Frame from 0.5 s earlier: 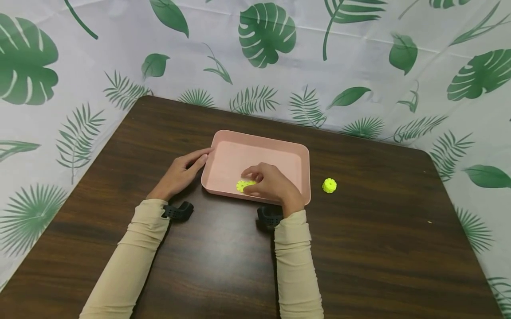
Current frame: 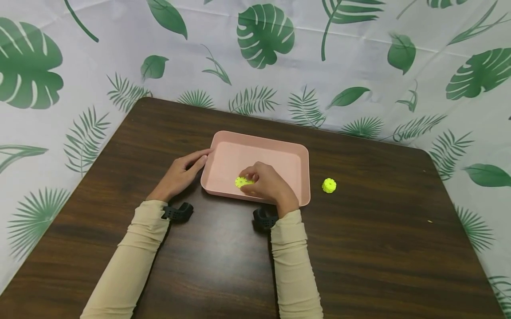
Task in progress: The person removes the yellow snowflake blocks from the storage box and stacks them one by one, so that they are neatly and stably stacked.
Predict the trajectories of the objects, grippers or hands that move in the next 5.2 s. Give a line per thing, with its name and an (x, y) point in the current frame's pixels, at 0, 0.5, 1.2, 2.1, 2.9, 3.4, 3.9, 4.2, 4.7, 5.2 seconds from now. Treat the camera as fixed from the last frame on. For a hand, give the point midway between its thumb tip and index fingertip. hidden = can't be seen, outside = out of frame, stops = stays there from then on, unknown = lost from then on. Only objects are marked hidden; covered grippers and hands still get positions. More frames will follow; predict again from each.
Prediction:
yellow snowflake block: (240, 183) (238, 179) (300, 161) (333, 182) stops
yellow snowflake block: (250, 183) (250, 183) (250, 183) (250, 183) (250, 183) (250, 183) (252, 186) (251, 183) (253, 182) (295, 164)
right hand: (242, 184) (239, 180) (299, 165) (335, 182) (333, 176) (268, 172) (252, 187) (251, 186) (252, 185) (294, 167)

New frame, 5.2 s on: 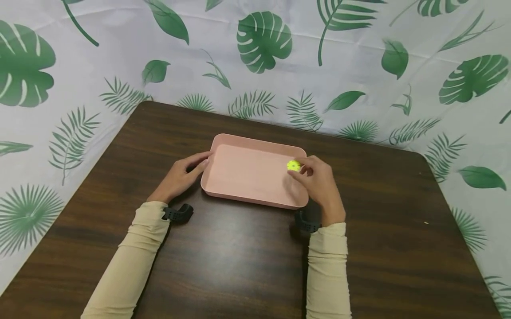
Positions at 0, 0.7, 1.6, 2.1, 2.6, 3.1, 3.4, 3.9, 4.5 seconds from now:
yellow snowflake block: (294, 166) (331, 181) (328, 184) (326, 185) stops
right hand: (292, 169) (333, 181) (331, 183) (329, 187) (322, 190) stops

